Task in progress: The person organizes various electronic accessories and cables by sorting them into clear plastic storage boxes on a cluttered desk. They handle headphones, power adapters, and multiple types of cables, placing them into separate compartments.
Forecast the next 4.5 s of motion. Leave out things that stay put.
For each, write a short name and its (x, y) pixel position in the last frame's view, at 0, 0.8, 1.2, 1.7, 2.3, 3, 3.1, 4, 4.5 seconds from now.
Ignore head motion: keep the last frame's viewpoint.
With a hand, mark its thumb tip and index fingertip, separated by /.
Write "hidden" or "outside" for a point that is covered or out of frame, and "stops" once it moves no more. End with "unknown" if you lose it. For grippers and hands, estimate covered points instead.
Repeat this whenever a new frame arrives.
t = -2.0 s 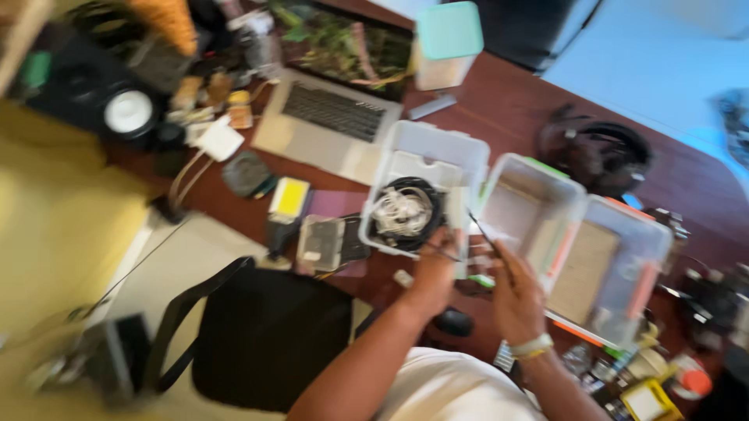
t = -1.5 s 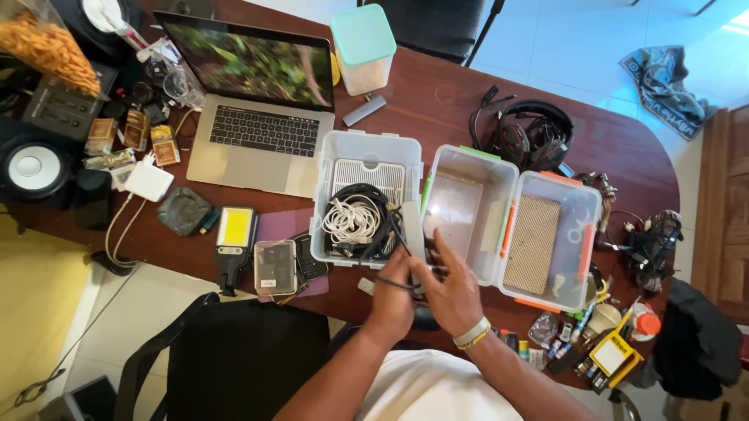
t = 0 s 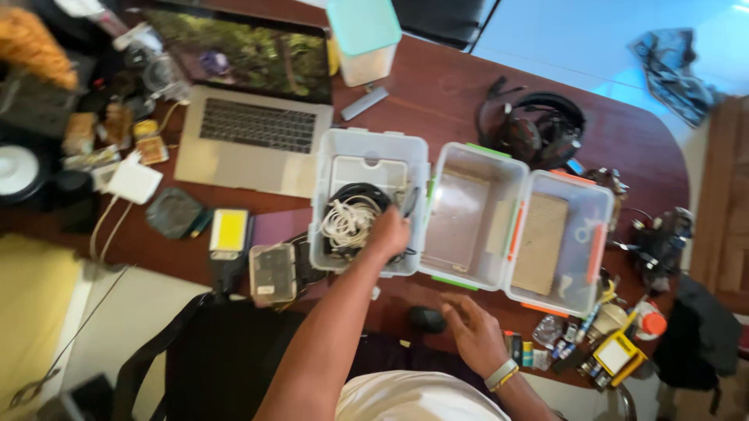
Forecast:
left hand: (407, 216)/(396, 215) (396, 227)/(391, 231) (406, 242)/(401, 227) (399, 256)/(396, 255) (369, 244)/(372, 243) (375, 238)/(386, 211) (378, 237)/(386, 212) (514, 242)/(511, 219) (581, 306)/(580, 285)
right hand: (446, 308)/(446, 298) (434, 271)/(434, 263) (414, 252)/(415, 245) (407, 246)/(406, 243) (378, 253)/(379, 239) (383, 233)/(378, 235) (385, 220)/(381, 233) (656, 291)/(645, 290) (693, 266)/(696, 268)

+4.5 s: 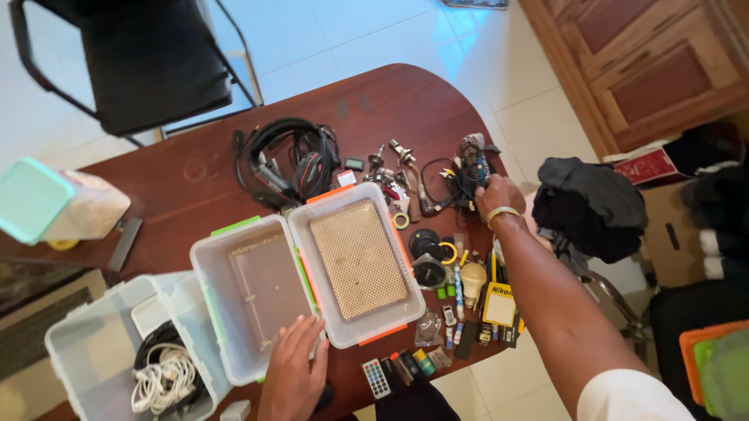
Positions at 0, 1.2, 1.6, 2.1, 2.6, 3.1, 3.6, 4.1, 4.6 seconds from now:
black cable bundle with blue plug: (476, 167) (206, 363) (175, 375) (178, 311) (197, 305) (225, 296) (194, 306) (186, 313) hidden
left hand: (324, 343)/(319, 320) (167, 403)/(186, 385) (132, 407)/(153, 399) (157, 317)/(161, 319) (181, 319)/(167, 318) (222, 334)/(212, 321) (202, 348)/(173, 315) (209, 353)/(201, 321) (139, 365)/(112, 343)
right hand: (479, 186)/(488, 183) outside/(180, 409) outside/(174, 389) outside/(172, 417) outside/(229, 403) outside/(232, 397) outside/(235, 393) outside/(268, 397) (451, 227)/(463, 223)

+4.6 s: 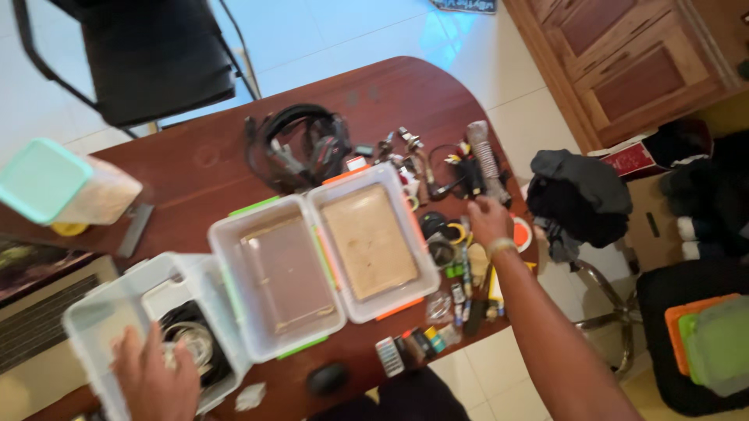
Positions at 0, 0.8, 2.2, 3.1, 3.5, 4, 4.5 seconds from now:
small black adapter with cord: (474, 189) (471, 177) (229, 347) hidden hidden hidden hidden
black RCA cable with colored plugs: (467, 171) (467, 171) (467, 171) (467, 171) (468, 156) (473, 145) (472, 174)
thin black coiled cable: (445, 171) (445, 171) (445, 171) (445, 171) (445, 171) (459, 157) (452, 190)
left hand: (182, 343)/(154, 322) (330, 349)/(315, 332) (182, 350)/(178, 317) (247, 308)/(214, 285) (300, 332)/(280, 297) (317, 329)/(298, 300) (325, 324)/(316, 300)
right hand: (470, 203)/(478, 199) (473, 179)/(472, 182) (226, 351)/(227, 349) (475, 175)/(484, 172) (469, 170)/(479, 158) (474, 167)/(480, 159) (468, 181)/(483, 185)

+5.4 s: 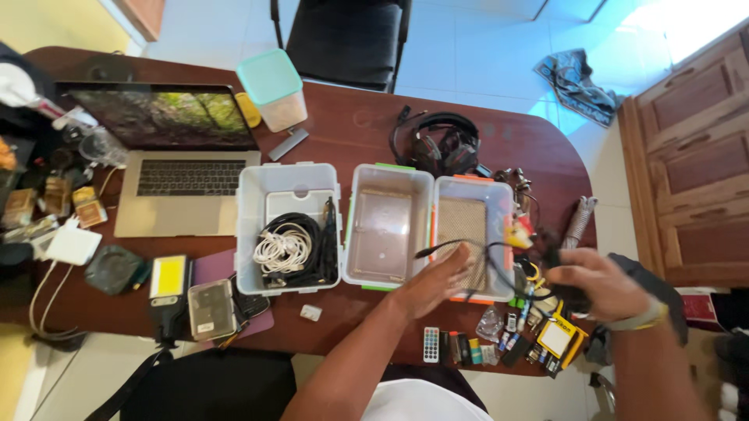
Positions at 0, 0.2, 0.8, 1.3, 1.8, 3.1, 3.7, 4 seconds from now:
black RCA cable with colored plugs: (548, 257) (495, 255) (434, 246) (282, 245) (271, 259) hidden hidden hidden
thin black coiled cable: (491, 267) (449, 265) (323, 252) (150, 265) (130, 280) (289, 236) (598, 221) (582, 209)
left hand: (463, 245)/(469, 246) (441, 257)/(446, 254) (306, 232)/(314, 238) (122, 251)/(139, 253) (111, 270)/(131, 280) (285, 221)/(290, 229) (453, 240)/(449, 239) (444, 260)/(438, 260)
right hand: (554, 273)/(544, 278) (490, 263)/(481, 266) (429, 249)/(424, 254) (294, 255)/(299, 246) (280, 266)/(285, 260) (328, 214)/(312, 223) (592, 232)/(585, 230) (578, 210)/(571, 217)

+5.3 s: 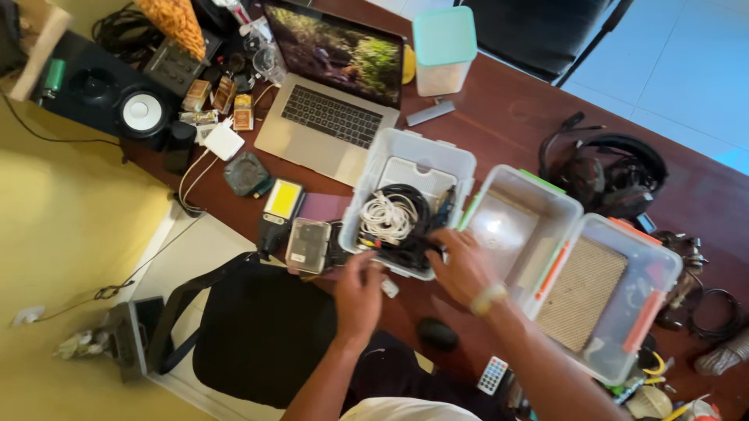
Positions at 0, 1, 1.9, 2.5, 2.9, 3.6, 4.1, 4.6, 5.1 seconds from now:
black RCA cable with colored plugs: (396, 249) (388, 251) (385, 237) (386, 250) stops
gray braided cord bundle: (726, 354) (726, 354) (726, 354) (726, 354) (730, 332) (739, 366) (739, 340) (541, 297) (427, 274)
left hand: (375, 263)/(374, 252) (416, 247)/(429, 234) (433, 252)/(444, 247) (397, 246)/(396, 232) (397, 279)/(396, 263) (475, 310)/(469, 291) (446, 326)/(439, 307) (573, 311)/(561, 287) (432, 264)/(430, 251)
right hand: (430, 254)/(434, 237) (425, 258)/(425, 252) (523, 322)/(524, 317) (712, 354)/(701, 354) (713, 347)/(721, 355) (739, 395)/(731, 389) (731, 360)/(721, 355) (561, 362)/(550, 341) (443, 318)/(455, 289)

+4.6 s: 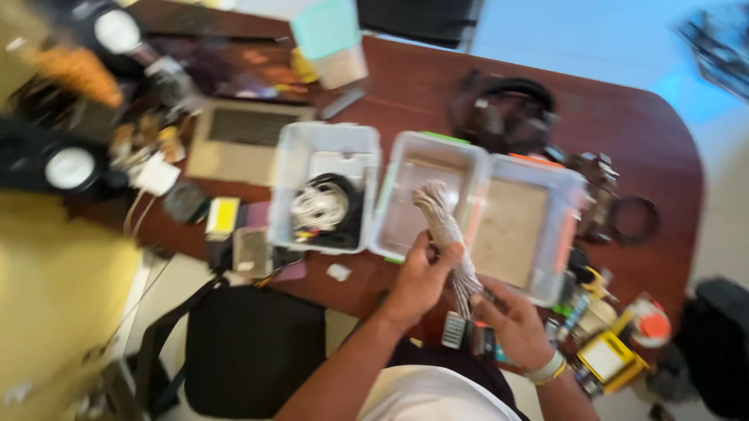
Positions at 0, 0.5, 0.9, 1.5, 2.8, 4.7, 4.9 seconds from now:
gray braided cord bundle: (449, 246) (314, 245) (300, 151) (331, 142) (333, 126) stops
black gooseneck microphone: (454, 99) (454, 99) (454, 99) (454, 99) (454, 99) (428, 56) (371, 55)
left hand: (459, 248)/(456, 231) (333, 236)/(337, 225) (309, 178)/(296, 161) (333, 235)/(336, 194) (338, 228)/(342, 200) (428, 71)/(418, 67) (359, 80)/(350, 74)
right hand: (475, 300)/(469, 285) (357, 283)/(365, 255) (345, 166)/(343, 152) (359, 156)/(360, 145) (308, 164)/(317, 143) (499, 319)/(498, 316) (475, 267)/(478, 259)

